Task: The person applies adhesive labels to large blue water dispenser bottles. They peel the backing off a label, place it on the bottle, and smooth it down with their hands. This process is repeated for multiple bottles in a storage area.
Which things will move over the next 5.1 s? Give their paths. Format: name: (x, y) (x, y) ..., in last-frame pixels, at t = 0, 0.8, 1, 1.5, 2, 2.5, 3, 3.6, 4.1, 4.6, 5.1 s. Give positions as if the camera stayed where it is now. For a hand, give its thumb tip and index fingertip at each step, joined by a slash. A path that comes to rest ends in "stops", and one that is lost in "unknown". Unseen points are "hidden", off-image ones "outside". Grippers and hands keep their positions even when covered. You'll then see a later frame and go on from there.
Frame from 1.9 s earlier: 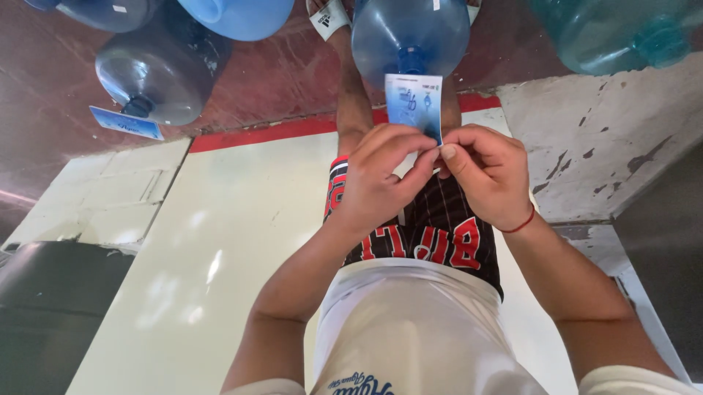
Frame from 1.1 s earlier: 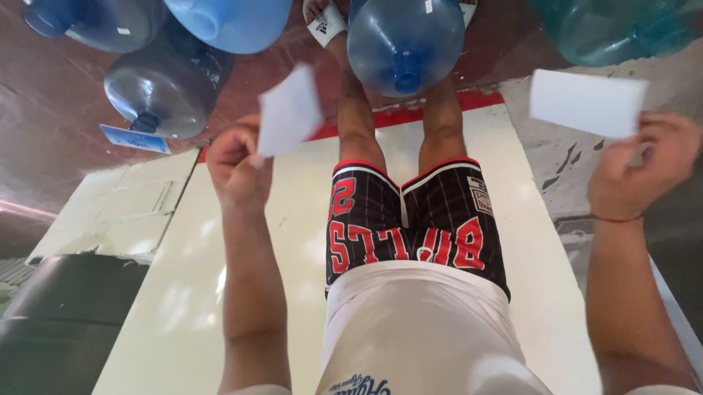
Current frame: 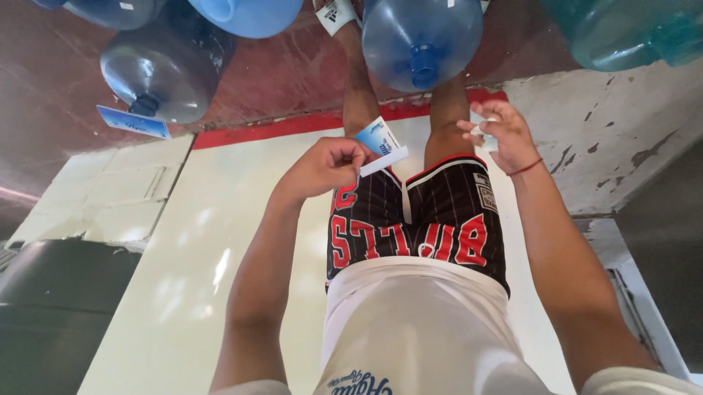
blue water bottle: (422, 35) (413, 48) (420, 61) (411, 57) stops
blue Agua label: (379, 146) (351, 124) (356, 121) (401, 152) (397, 176) (401, 160) (537, 30) (483, 83) (414, 50) (417, 42) (416, 43)
white backing paper: (483, 132) (428, 179) (420, 186) (452, 99) (489, 93) (533, 87) (586, 79) (522, 116) hidden hidden hidden
left hand: (358, 177)/(357, 173) (335, 158)/(335, 154) (339, 152)/(338, 146) (389, 168)/(381, 164) (391, 185)/(387, 178) (380, 178)/(386, 174) (438, 67)/(431, 59) (438, 76)/(420, 63) (380, 51)/(366, 45) (384, 45)/(369, 40) (384, 46)/(369, 40)
right hand: (480, 121)/(486, 108) (403, 145)/(410, 152) (402, 156)/(408, 160) (428, 112)/(423, 96) (379, 172)/(371, 173) (401, 144)/(398, 136) (561, 65)/(569, 70) (521, 98)/(527, 99) (441, 57)/(444, 58) (442, 48)/(446, 49) (440, 45)/(445, 46)

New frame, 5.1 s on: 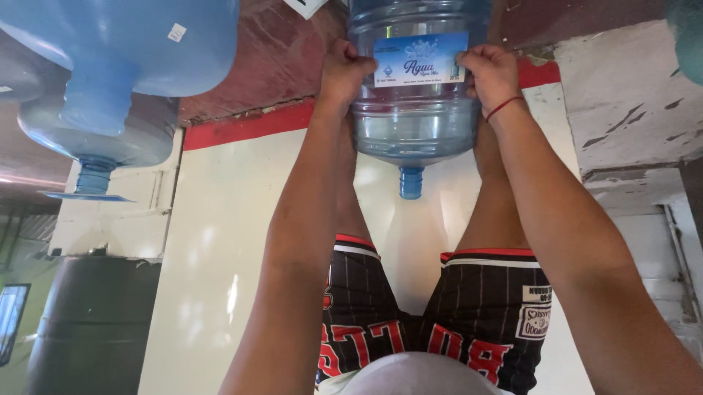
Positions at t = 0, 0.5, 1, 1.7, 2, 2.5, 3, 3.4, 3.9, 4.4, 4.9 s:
left hand: (374, 63)/(352, 59) (370, 63)/(353, 54) (337, 127)/(340, 125) (320, 194)/(317, 188) (326, 189)/(322, 185) (328, 189)/(324, 184) stops
right hand: (458, 54)/(464, 56) (461, 54)/(469, 61) (365, 125)/(368, 79) (415, 91)/(430, 43) (437, 60)/(484, 24) (435, 42)/(480, 13) (466, 34)/(481, 26) (466, 33)/(484, 11) (350, 110)/(365, 47) (340, 117)/(342, 92) (431, 77)/(481, 38)

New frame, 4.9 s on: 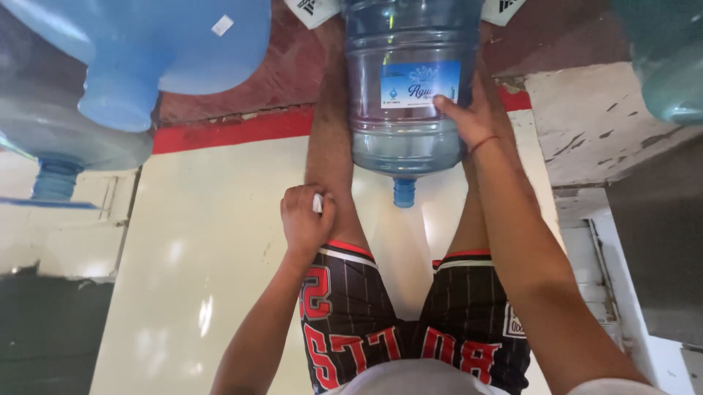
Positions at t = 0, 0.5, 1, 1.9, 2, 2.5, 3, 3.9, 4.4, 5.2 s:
blue water bottle: (411, 81) (411, 81) (400, 66) (626, 32) (635, 30) outside stops
blue Agua label: (420, 84) (420, 84) (404, 60) outside outside outside outside stops
white backing paper: (317, 203) (304, 195) (286, 186) hidden hidden hidden hidden hidden hidden hidden
left hand: (329, 197)/(322, 193) (316, 188)/(310, 189) (296, 178)/(291, 179) (409, 231)/(396, 228) (413, 233)/(406, 231) (481, 254)/(466, 260) (457, 374)/(462, 334) (235, 177)/(225, 159) (305, 190)/(303, 179) (373, 252)/(370, 234)
right hand: (426, 98)/(469, 68) (465, 100)/(470, 91) (373, 175)/(396, 163) (575, 100)/(556, 110) (583, 93)/(570, 102) outside (433, 264)/(417, 253) unknown

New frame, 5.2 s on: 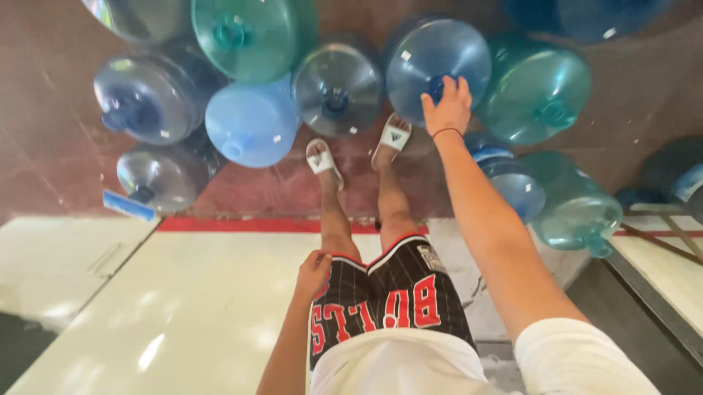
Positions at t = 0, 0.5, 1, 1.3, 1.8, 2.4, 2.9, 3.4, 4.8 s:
blue water bottle: (437, 70) (426, 138) (388, 177) (389, 169) (358, 186) stops
blue Agua label: hidden hidden hidden hidden hidden (171, 224) (165, 228) (169, 226) (344, 247)
left hand: (328, 257)/(328, 254) (304, 256)/(305, 252) (289, 260)/(291, 258) (284, 259)/(287, 257) (161, 226)/(161, 228) (164, 224)/(162, 231) (158, 226)/(158, 233) (158, 228)/(157, 234) (342, 241)/(333, 246)
right hand: (425, 101)/(447, 83) (406, 188)/(421, 182) (375, 244)/(386, 243) (394, 246)/(407, 237) (359, 240)/(372, 232) (331, 242)/(338, 244) (338, 240)/(345, 239) (354, 237)/(364, 238) (368, 237)/(369, 225)

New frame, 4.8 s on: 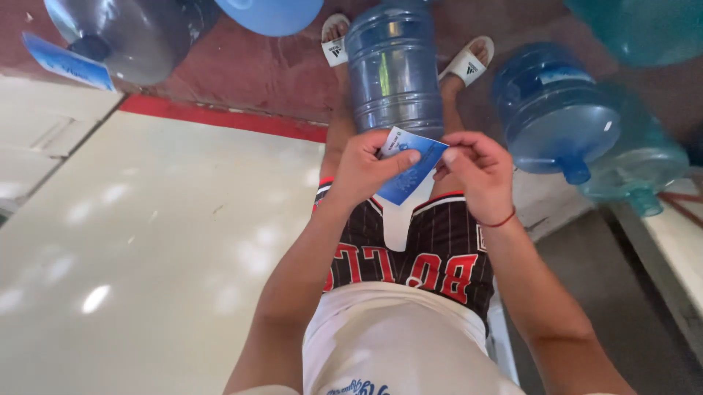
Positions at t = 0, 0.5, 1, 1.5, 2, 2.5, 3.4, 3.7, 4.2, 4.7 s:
blue Agua label: (410, 165) (435, 164) (438, 166) (432, 174) (429, 181) (441, 136) (332, 114) (377, 192) (398, 217) (403, 226)
white backing paper: hidden hidden hidden hidden hidden hidden (547, 168) (469, 214) (504, 168) (403, 189)
left hand: (416, 156)/(401, 160) (456, 167)/(450, 163) (454, 167)/(455, 163) (443, 177)/(447, 172) (439, 182)/(442, 174) (454, 181)/(454, 169) (325, 167)/(320, 172) (358, 215)/(357, 212) (381, 227)/(380, 226) (388, 247)/(384, 244)
right hand: (441, 154)/(446, 138) (454, 164)/(455, 161) (455, 171)/(454, 168) (451, 175)/(449, 176) (451, 181)/(449, 185) (457, 174)/(451, 175) (547, 204)/(545, 199) (455, 215)/(479, 204) (509, 163)/(490, 182) (389, 197)/(378, 190)

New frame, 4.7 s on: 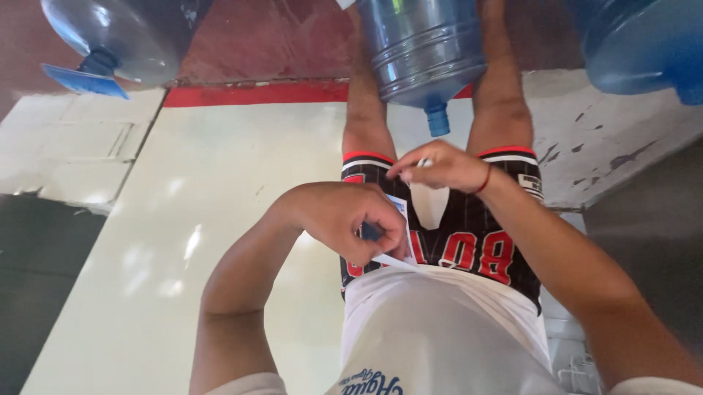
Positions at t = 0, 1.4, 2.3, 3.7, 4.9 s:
blue Agua label: (391, 236) (526, 103) (421, 1) outside outside
white backing paper: (423, 163) (661, 149) outside hidden hidden
left hand: (378, 258)/(372, 256) (471, 84)/(438, 69) (390, 19)/(370, 15) (382, 41)/(383, 24) (370, 125)/(365, 122)
right hand: (406, 175)/(395, 168) (599, 120)/(606, 128) outside (413, 31)/(402, 22) outside

